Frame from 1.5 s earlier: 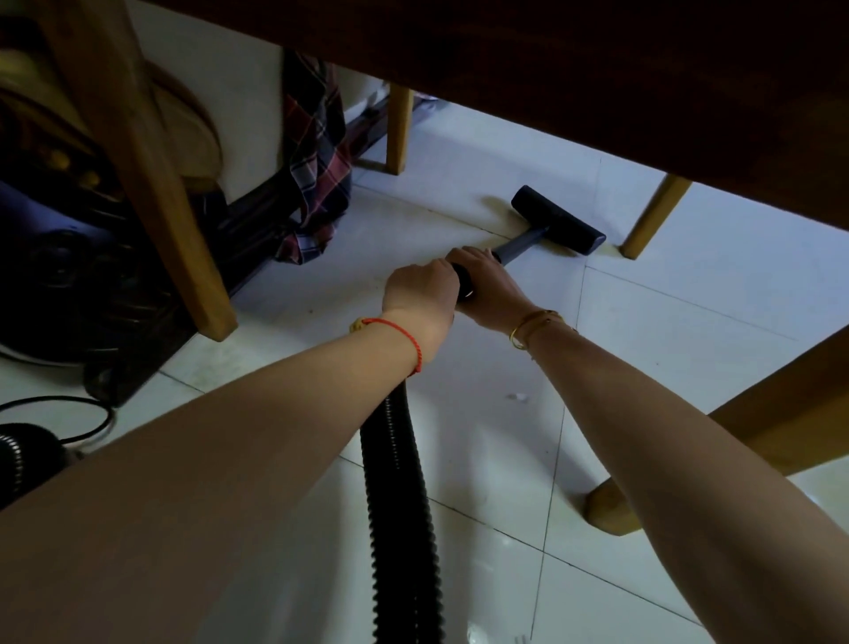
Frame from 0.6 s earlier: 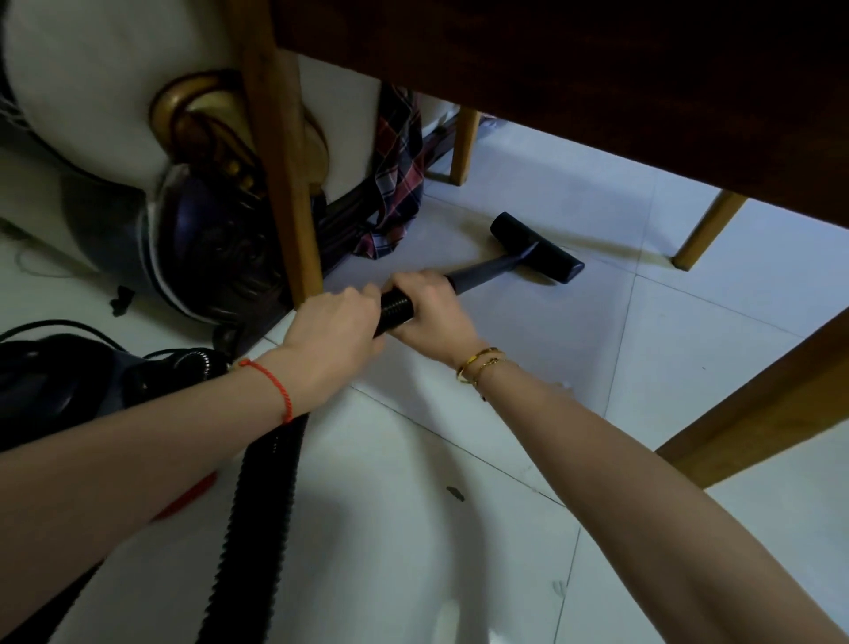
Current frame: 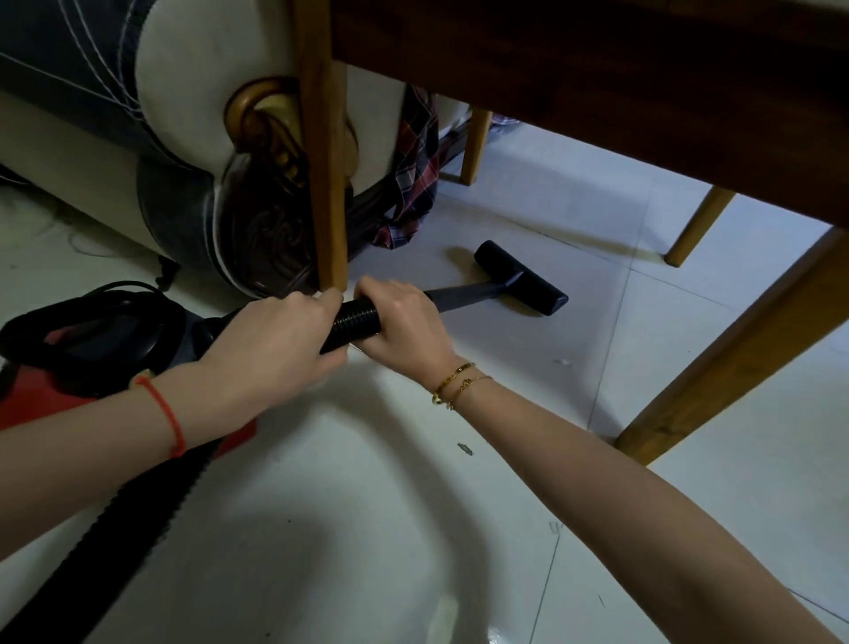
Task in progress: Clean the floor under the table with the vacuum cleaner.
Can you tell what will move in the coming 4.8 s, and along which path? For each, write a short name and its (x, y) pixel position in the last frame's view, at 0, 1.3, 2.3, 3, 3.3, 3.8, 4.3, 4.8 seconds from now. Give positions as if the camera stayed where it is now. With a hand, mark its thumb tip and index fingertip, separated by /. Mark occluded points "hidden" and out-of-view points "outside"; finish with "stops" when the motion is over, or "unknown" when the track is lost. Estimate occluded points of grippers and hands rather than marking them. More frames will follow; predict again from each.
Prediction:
black vacuum wand with hose and floor nozzle: (451, 297) (612, 280) (537, 304) (428, 329) (435, 318) (494, 276) (541, 247) (543, 244)
left hand: (349, 335)/(330, 314) (531, 283)/(529, 262) (441, 315)/(434, 294) (320, 367)/(303, 351) (339, 355)/(318, 339) (424, 317)/(412, 297) (487, 284)/(489, 270) (491, 281)/(485, 262)
right hand: (346, 318)/(366, 311) (539, 286)/(549, 282) (450, 309)/(464, 309) (326, 355)/(345, 350) (343, 344)/(360, 340) (420, 323)/(431, 304) (492, 293)/(497, 276) (493, 287)/(498, 273)

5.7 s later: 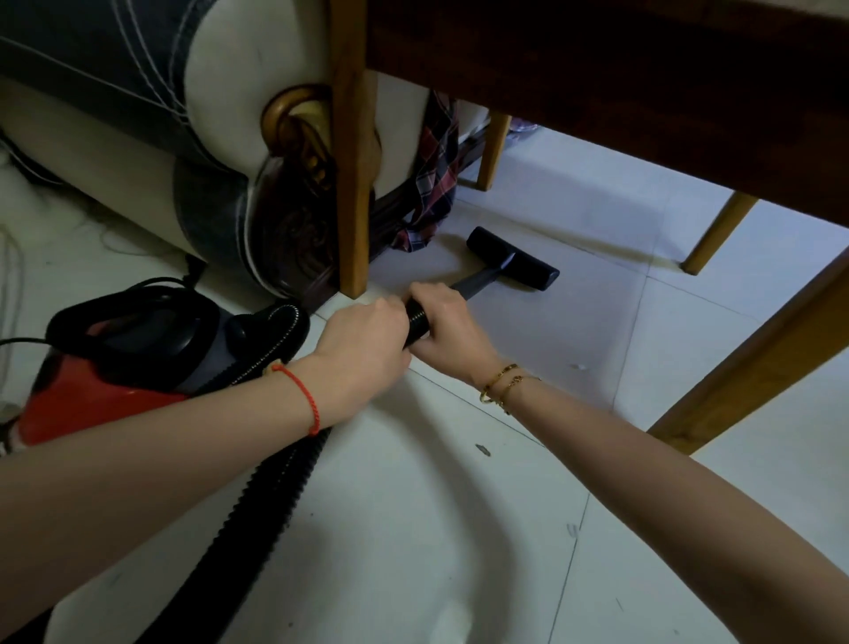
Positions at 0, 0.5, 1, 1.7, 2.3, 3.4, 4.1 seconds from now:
black vacuum wand with hose and floor nozzle: (467, 287) (431, 312) (452, 282) (500, 225) (492, 236) (489, 292) (554, 274)
left hand: (405, 331)/(394, 306) (359, 359)/(336, 336) (393, 332)/(378, 312) (457, 263)/(453, 250) (445, 276)/(440, 261) (426, 335)/(409, 318) (489, 296)/(482, 279)
right hand: (401, 330)/(408, 317) (357, 357)/(355, 336) (395, 336)/(392, 318) (458, 266)/(460, 256) (452, 279)/(453, 264) (424, 338)/(433, 327) (491, 298)/(500, 292)

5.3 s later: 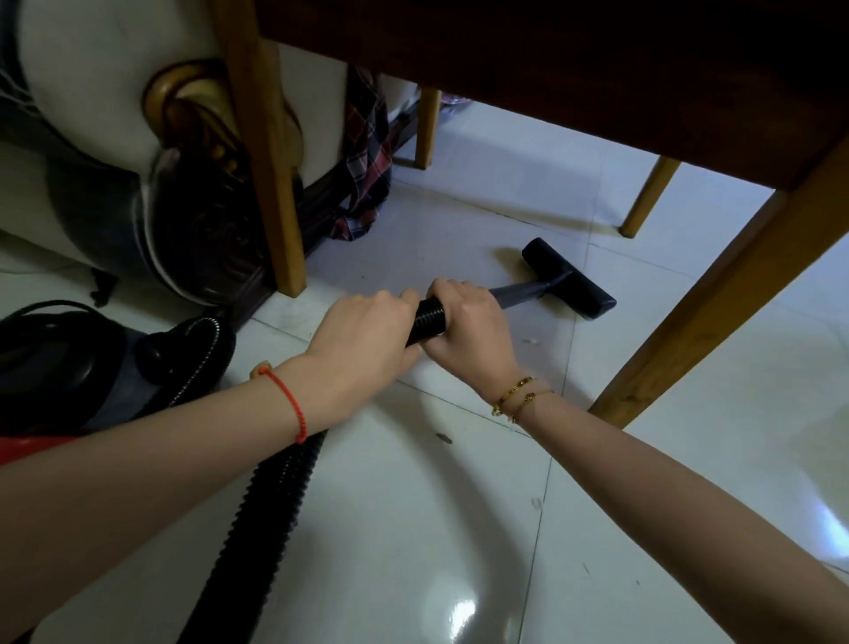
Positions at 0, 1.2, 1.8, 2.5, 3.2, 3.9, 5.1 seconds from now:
black vacuum wand with hose and floor nozzle: (507, 296) (504, 290) (566, 213) (528, 103) (534, 195) (660, 182) (268, 11)
left hand: (417, 327)/(407, 306) (441, 375)/(401, 358) (599, 319)/(526, 348) (557, 101)/(420, 193) unknown
right hand: (424, 318)/(438, 314) (440, 368)/(440, 355) (516, 353)/(516, 320) (471, 282)/(460, 249) (566, 628)/(418, 425) (820, 624)/(608, 460) (320, 175)/(267, 157)

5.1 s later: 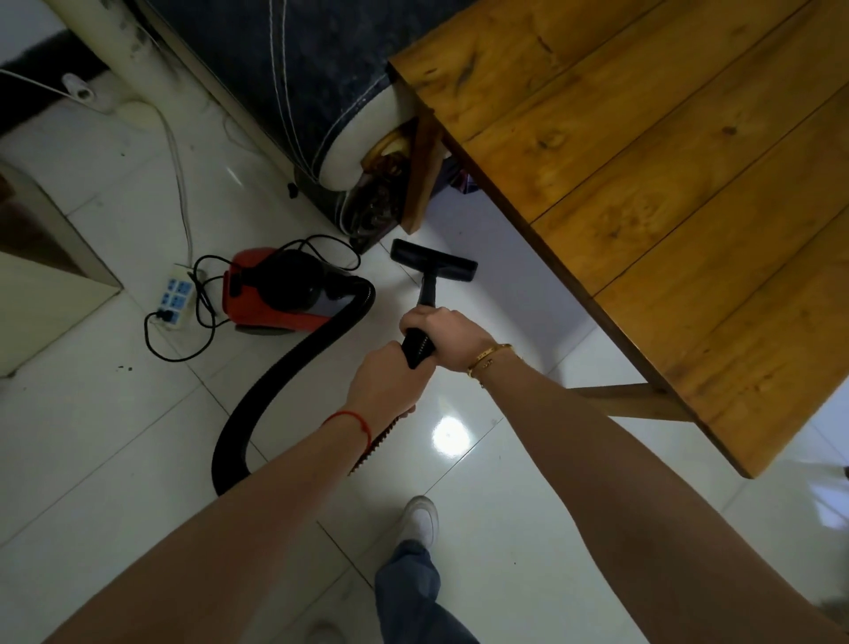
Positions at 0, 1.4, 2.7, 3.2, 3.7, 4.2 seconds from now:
black vacuum wand with hose and floor nozzle: (427, 297) outside outside outside outside outside
red and black vacuum canister: (285, 289) (285, 289) (635, 518) (333, 344) stops
left hand: (429, 355)/(415, 370) outside outside outside outside outside
right hand: (424, 353)/(410, 338) outside (819, 587)/(806, 567) (810, 626)/(794, 590) outside outside

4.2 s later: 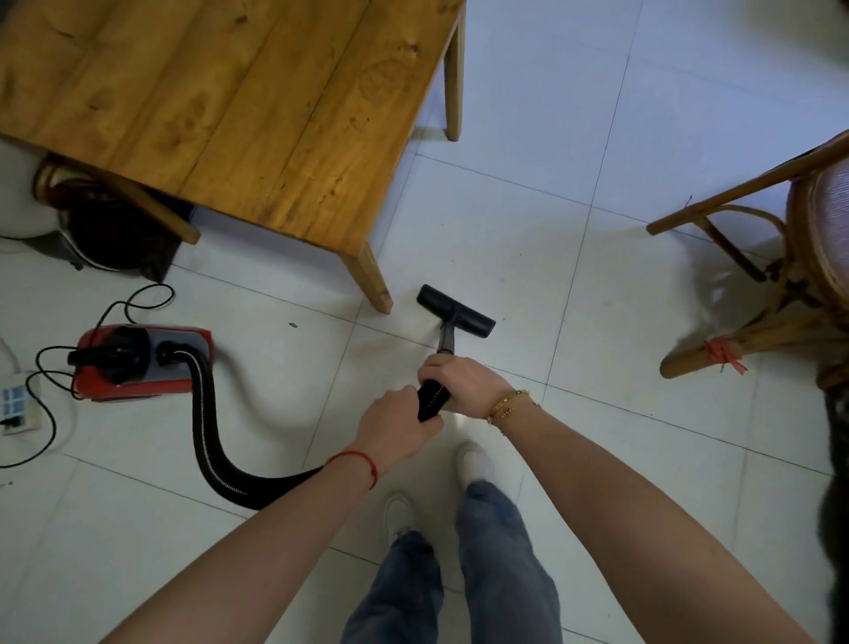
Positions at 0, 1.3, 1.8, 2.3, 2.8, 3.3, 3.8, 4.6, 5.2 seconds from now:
black vacuum wand with hose and floor nozzle: (446, 344) (504, 130) (487, 182) (467, 273) (465, 302) (486, 185) (492, 105) (464, 197) (456, 308)
left hand: (435, 415)/(417, 414) (503, 182)/(492, 186) (485, 238)/(475, 244) (467, 337)/(451, 340) (465, 366)/(447, 367) (485, 241)/(473, 245) (488, 154)/(478, 157) (467, 252)/(455, 257) (454, 375)/(438, 375)
right hand: (433, 399)/(427, 389) (495, 177)/(488, 175) (476, 237)/(472, 234) (457, 331)/(454, 326) (454, 359)/(451, 353) (477, 236)/(472, 234) (483, 155)/(478, 153) (460, 253)/(454, 247) (448, 363)/(444, 356)

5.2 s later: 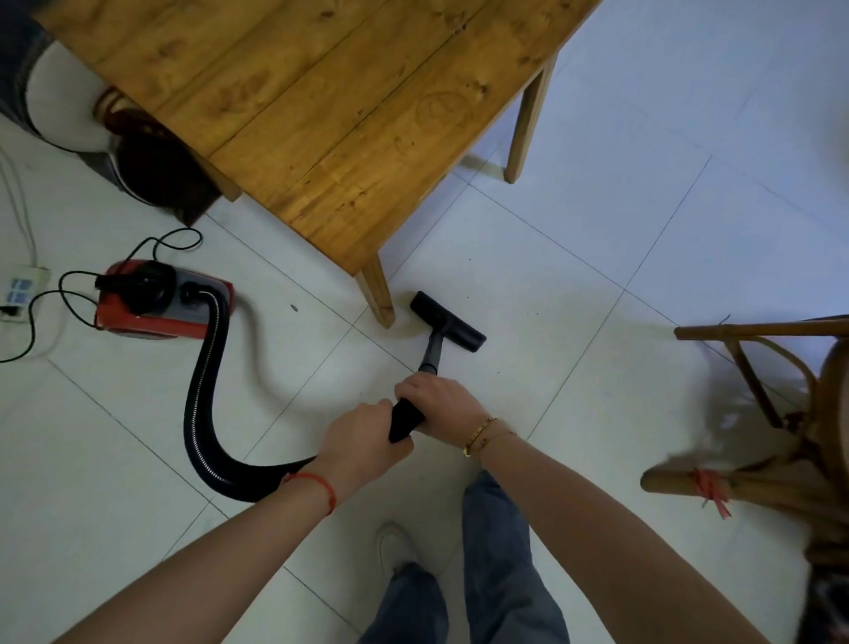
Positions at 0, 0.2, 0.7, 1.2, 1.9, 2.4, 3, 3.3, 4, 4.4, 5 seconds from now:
black vacuum wand with hose and floor nozzle: (431, 360) (445, 351) (496, 254) (484, 227) (465, 199) (457, 209) (449, 260) (436, 231) (420, 185) (423, 215) (424, 270)
left hand: (403, 429)/(387, 423) (420, 420)/(404, 414) (498, 312)/(480, 315) (489, 279)/(480, 285) (467, 235)/(461, 241) (459, 247)/(450, 251) (457, 297)/(451, 305) (448, 265)/(439, 270) (428, 220)/(416, 223) (435, 251)/(425, 256) (445, 300)/(438, 309)
right hand: (406, 412)/(404, 403) (423, 402)/(416, 393) (486, 303)/(479, 299) (480, 266)/(477, 266) (458, 224)/(453, 218) (448, 234)/(444, 229) (444, 283)/(441, 279) (435, 252)/(432, 252) (418, 213)/(414, 209) (424, 239)/(418, 237) (428, 286)/(420, 285)

